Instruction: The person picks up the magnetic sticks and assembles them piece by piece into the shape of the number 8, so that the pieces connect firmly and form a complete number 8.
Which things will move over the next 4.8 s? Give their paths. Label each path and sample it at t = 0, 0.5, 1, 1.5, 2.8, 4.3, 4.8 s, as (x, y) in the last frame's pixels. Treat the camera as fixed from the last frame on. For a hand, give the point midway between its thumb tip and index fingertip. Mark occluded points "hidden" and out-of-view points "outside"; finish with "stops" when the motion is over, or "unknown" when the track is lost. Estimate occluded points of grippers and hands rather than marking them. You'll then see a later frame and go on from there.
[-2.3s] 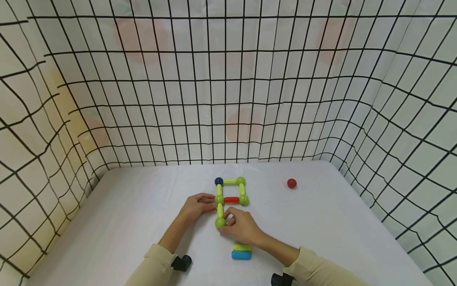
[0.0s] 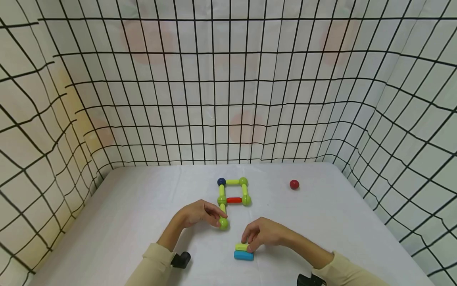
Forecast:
lime green magnetic stick: (244, 247) (243, 245) (243, 245) (244, 244) (243, 241) (240, 222) (238, 222)
right hand: (248, 245) (248, 243) (248, 242) (248, 242) (247, 240) (244, 220) (243, 220)

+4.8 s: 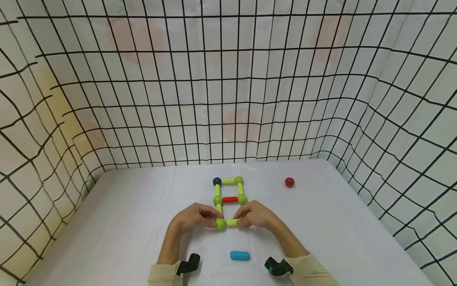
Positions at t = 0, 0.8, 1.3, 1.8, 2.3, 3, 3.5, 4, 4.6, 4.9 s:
red magnetic ball: (289, 182) (289, 182) (289, 182) (289, 182) (289, 182) (289, 182) (289, 182) (286, 185) (254, 212) (250, 218)
right hand: (239, 220) (239, 220) (244, 210) (274, 187) (292, 180) (291, 180) (292, 181) (288, 185) (257, 212) (251, 219)

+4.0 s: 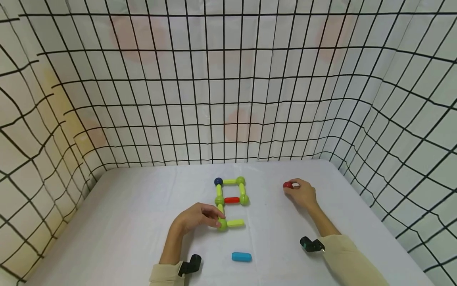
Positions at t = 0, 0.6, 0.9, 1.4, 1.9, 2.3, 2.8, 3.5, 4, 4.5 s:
red magnetic ball: (288, 186) (256, 213) (252, 219) (251, 221) stops
right hand: (290, 186) (258, 213) (253, 220) (252, 221) (252, 222) (251, 222) (248, 217) (238, 250) (242, 258) (241, 258)

